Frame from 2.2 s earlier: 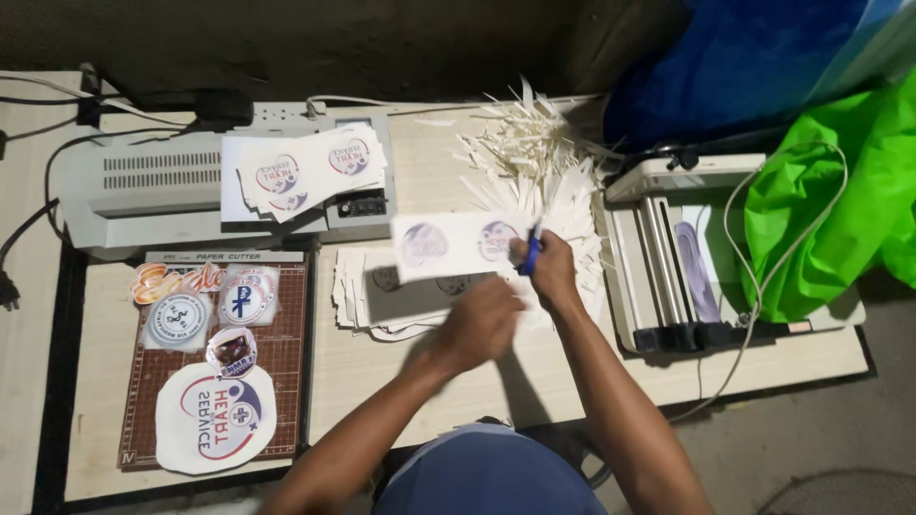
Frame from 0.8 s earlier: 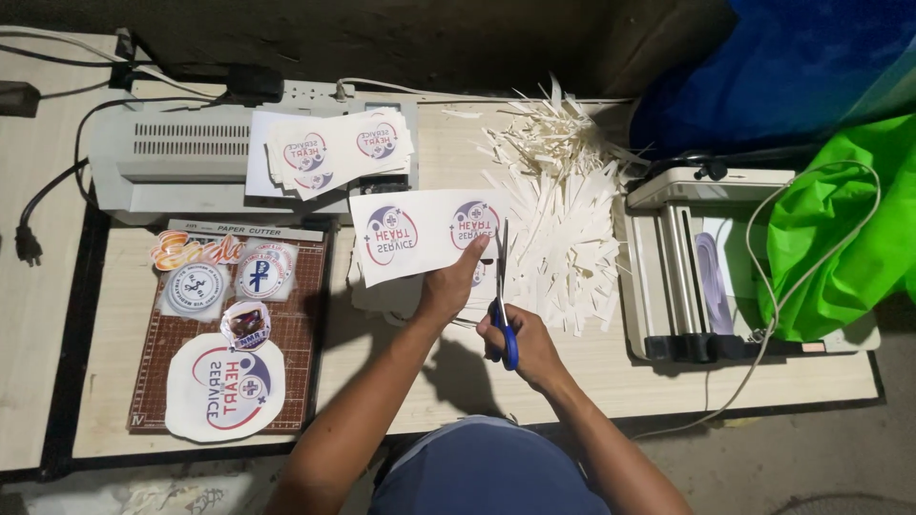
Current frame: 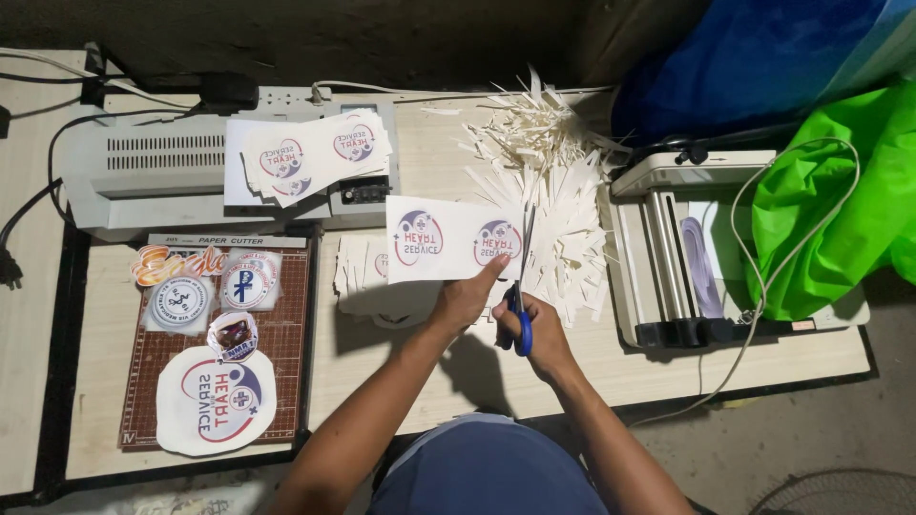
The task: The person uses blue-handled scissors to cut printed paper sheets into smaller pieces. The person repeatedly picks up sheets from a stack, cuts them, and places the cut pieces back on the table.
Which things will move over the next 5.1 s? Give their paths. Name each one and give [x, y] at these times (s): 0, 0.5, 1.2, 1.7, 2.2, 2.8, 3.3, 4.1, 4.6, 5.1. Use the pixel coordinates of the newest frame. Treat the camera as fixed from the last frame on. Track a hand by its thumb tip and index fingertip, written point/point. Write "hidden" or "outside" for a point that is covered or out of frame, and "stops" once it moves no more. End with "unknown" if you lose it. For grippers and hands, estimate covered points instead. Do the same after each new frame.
blue-handled scissors: [521, 283] [551, 279] [528, 262] [484, 306] [485, 299] [491, 286] [493, 284] [506, 279] [516, 262] [518, 263]
paper sheet with two heart logos: [457, 240] [480, 237] [471, 210] [439, 180] [443, 181] [461, 199] [460, 201] [474, 225] [485, 239] [488, 242]
left hand: [504, 258]/[500, 253] [519, 269]/[513, 262] [482, 262]/[478, 253] [451, 238]/[446, 228] [455, 239]/[449, 229] [467, 258]/[463, 252] [469, 260]/[464, 254] [476, 280]/[476, 270] [483, 297]/[483, 284] [487, 296]/[485, 282]
right hand: [494, 309]/[498, 318] [521, 300]/[522, 308] [501, 281]/[509, 280] [462, 332]/[468, 334] [464, 323]/[472, 333] [467, 314]/[474, 320] [469, 311]/[480, 324] [476, 296]/[481, 307] [488, 277]/[484, 280] [489, 278]/[492, 291]

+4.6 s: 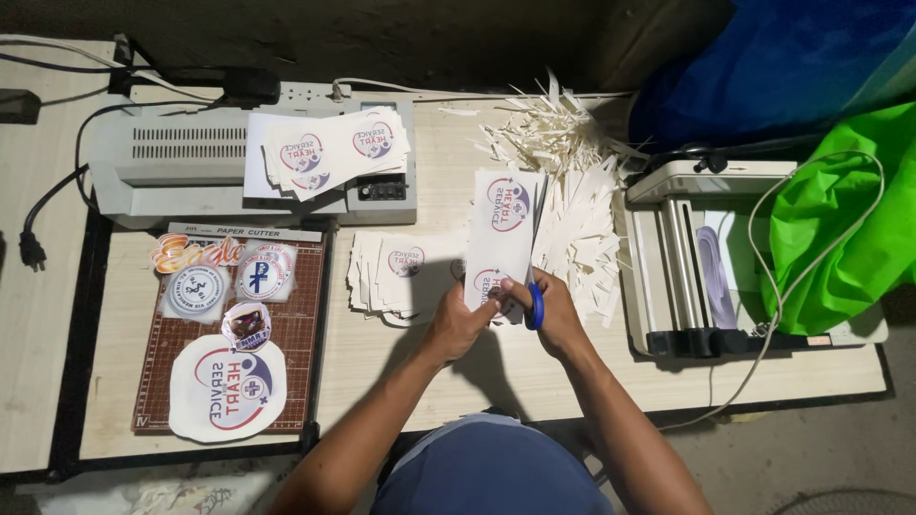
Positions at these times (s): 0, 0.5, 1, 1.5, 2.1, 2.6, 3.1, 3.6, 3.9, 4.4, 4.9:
blue-handled scissors: [532, 267] [534, 270] [597, 220] [580, 219] [574, 250] [522, 295] [500, 307] [502, 306] [509, 294] [510, 292] [520, 284]
paper sheet with two heart logos: [502, 243] [505, 246] [510, 270] [503, 303] [487, 246] [459, 190] [461, 181] [467, 180] [481, 200] [483, 206] [493, 226]
left hand: [498, 302]/[498, 289] [502, 301]/[500, 286] [494, 316]/[489, 295] [468, 329]/[482, 302] [439, 227]/[447, 213] [471, 249]/[463, 234] [473, 241]/[464, 227] [478, 242]/[469, 233] [486, 263]/[478, 247] [489, 267]/[481, 254] [496, 286]/[492, 269]
right hand: [504, 282]/[500, 285] [504, 283]/[507, 296] [560, 234]/[563, 225] [549, 257]/[555, 235] [531, 283]/[537, 275] [497, 318]/[502, 320] [476, 337]/[483, 338] [478, 330]/[489, 344] [484, 320]/[492, 328] [483, 315]/[495, 330] [491, 304]/[494, 310]

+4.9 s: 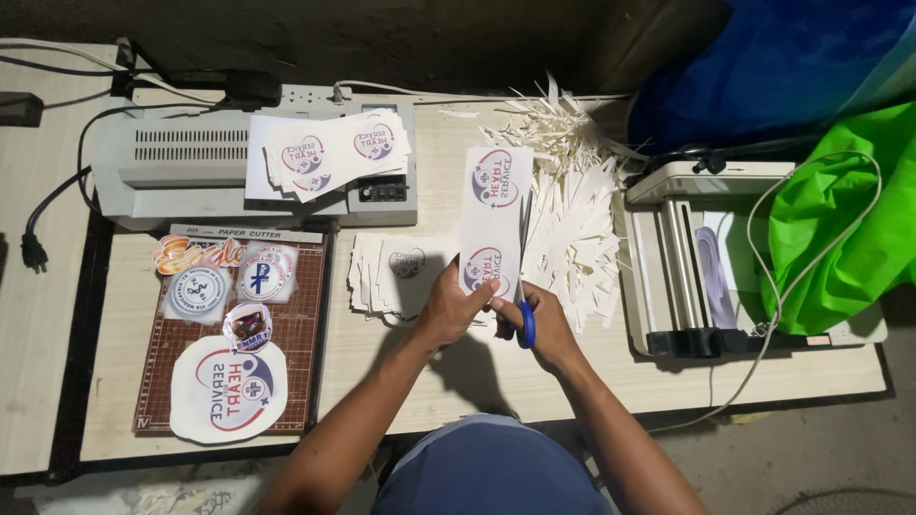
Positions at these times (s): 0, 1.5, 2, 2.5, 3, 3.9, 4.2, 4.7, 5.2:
blue-handled scissors: [521, 280] [558, 255] [478, 232] [512, 255] [546, 240] [529, 276] [513, 300] [518, 310] [554, 285]
paper sheet with two heart logos: [494, 223] [532, 241] [465, 235] [480, 259] [416, 217] [330, 143] stops
paper sheet with two heart logos: [428, 267] [428, 267] [428, 267] [428, 267] [428, 267] [428, 267] [428, 267] [425, 272] [461, 262]
left hand: [497, 283]/[493, 266] [527, 293]/[518, 270] [673, 462]/[674, 437] [461, 240]/[442, 218] [366, 206]/[363, 201] [359, 212]/[348, 210] [402, 273]/[374, 260] [399, 276]/[376, 263] [427, 263]/[423, 256]
right hand: [492, 301]/[495, 307] [528, 275]/[531, 282] [492, 262]/[496, 255] [498, 281]/[507, 285] [529, 267]/[531, 267] [509, 299]/[515, 305] [496, 325]/[504, 330] [498, 333]/[504, 338] [528, 295]/[528, 298]

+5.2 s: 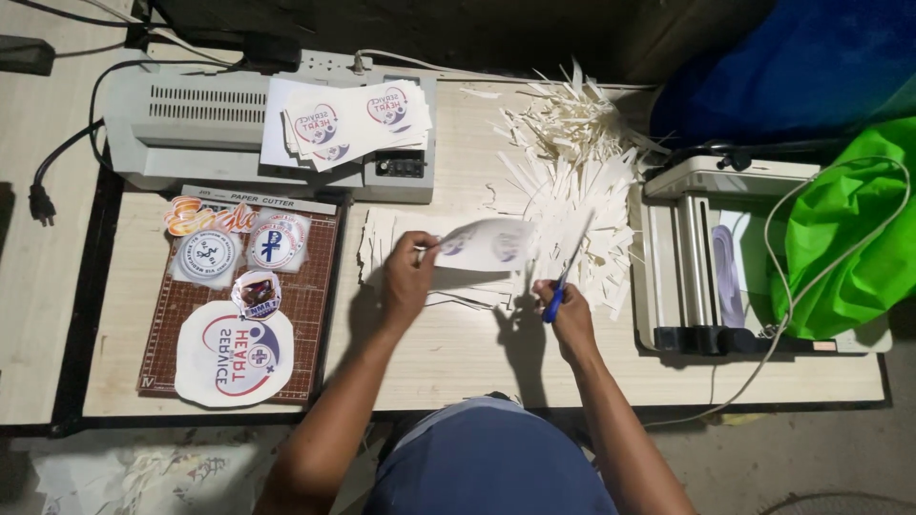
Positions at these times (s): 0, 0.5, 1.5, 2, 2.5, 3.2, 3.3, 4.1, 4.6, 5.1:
blue-handled scissors: [563, 278] [604, 267] [512, 289] [509, 289] [524, 288] [557, 283] [559, 284] [543, 270] [508, 294] [511, 290]
paper sheet with two heart logos: [481, 246] [515, 248] [412, 223] [426, 219] [449, 214] [500, 227] [498, 226] [497, 197] [471, 162] [475, 163]
left hand: [437, 249]/[434, 242] [455, 246]/[451, 240] [477, 232]/[475, 219] [489, 231]/[485, 216] [510, 231]/[505, 214] [546, 257]/[544, 250] [542, 257]/[539, 255] [499, 250]/[492, 241] [483, 220]/[473, 203] [485, 220]/[477, 204]
right hand: [537, 287]/[535, 290] [575, 274]/[577, 274] [486, 317]/[491, 310] [485, 316]/[490, 322] [498, 311]/[507, 322] [530, 302]/[535, 317] [533, 301]/[538, 315] [515, 288]/[519, 291] [485, 323]/[490, 327] [487, 316]/[494, 325]

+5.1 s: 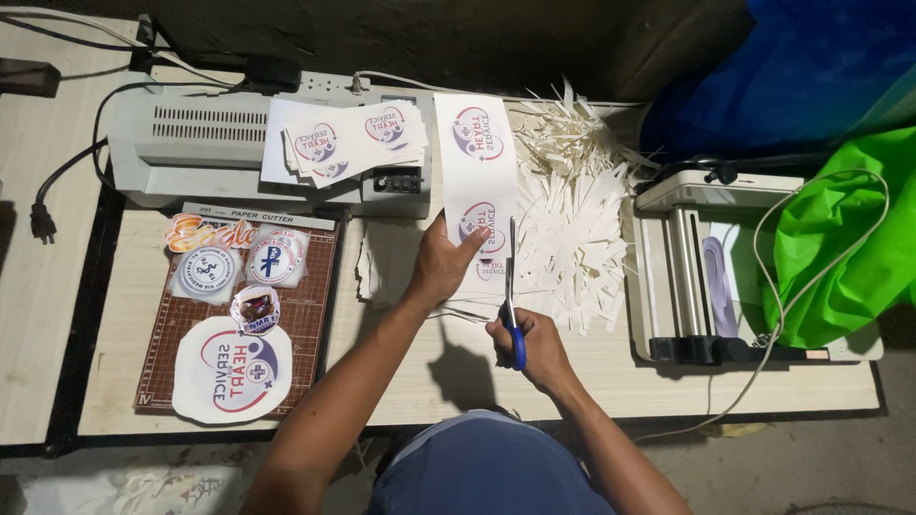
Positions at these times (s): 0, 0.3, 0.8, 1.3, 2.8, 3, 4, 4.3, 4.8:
blue-handled scissors: [511, 300] [514, 297] [519, 290] [523, 292] [548, 263] [550, 264] [632, 229] [612, 244] [528, 288]
paper sheet with two heart logos: [477, 176] [486, 188] [492, 203] [496, 207] [515, 236] [517, 236] [526, 277] [510, 242] [434, 231]
left hand: [487, 231]/[479, 215] [492, 242]/[482, 221] [497, 256]/[489, 234] [498, 262]/[494, 240] [509, 295]/[511, 273] [512, 295]/[512, 270] [484, 309]/[491, 271] [428, 240]/[452, 224] [486, 249]/[489, 244]
right hand: [488, 325]/[494, 335] [489, 322]/[497, 333] [495, 314]/[500, 323] [496, 315]/[505, 327] [520, 276]/[511, 276] [522, 273]/[512, 274] [589, 251]/[597, 243] [568, 265]/[574, 272] [502, 308]/[503, 311]

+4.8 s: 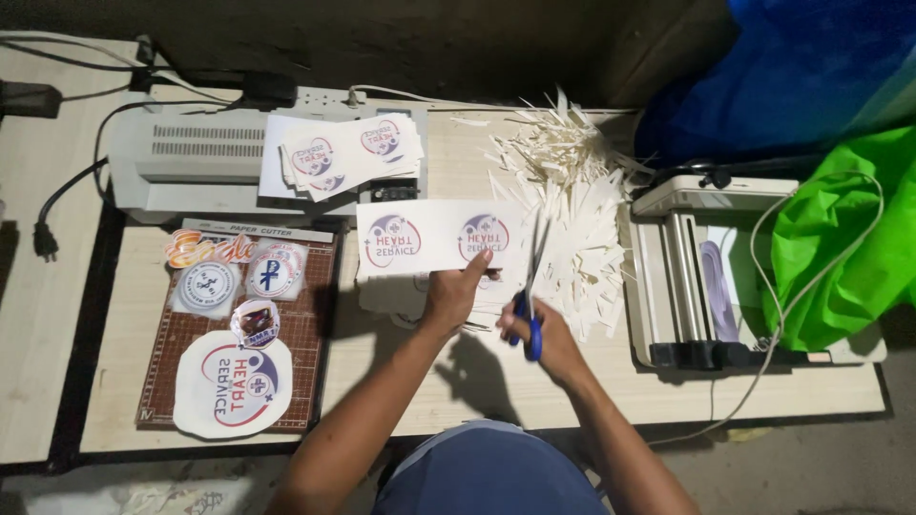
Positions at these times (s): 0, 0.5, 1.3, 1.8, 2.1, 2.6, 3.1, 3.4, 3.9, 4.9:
blue-handled scissors: [530, 293] [514, 307] [532, 298] [546, 297] [581, 278] [545, 285] [510, 309] [514, 307] [516, 302] [522, 294]
paper sheet with two heart logos: [435, 237] [443, 238] [468, 241] [487, 246] [506, 248] [498, 211] [483, 185] [488, 186] [494, 196] [499, 213]
left hand: [488, 255]/[491, 250] [495, 249]/[491, 235] [514, 263]/[509, 258] [528, 272]/[527, 283] [508, 293]/[509, 297] [501, 264]/[497, 252] [487, 243]/[482, 227] [491, 243]/[485, 227] [498, 253]/[488, 230] [501, 266]/[496, 248]
right hand: [504, 313]/[505, 316] [492, 335]/[494, 339] [505, 321]/[510, 330] [520, 317]/[525, 330] [550, 296]/[546, 303] [520, 300]/[520, 301] [487, 337]/[492, 341] [489, 333]/[495, 341] [493, 326]/[501, 337] [497, 318]/[507, 332]

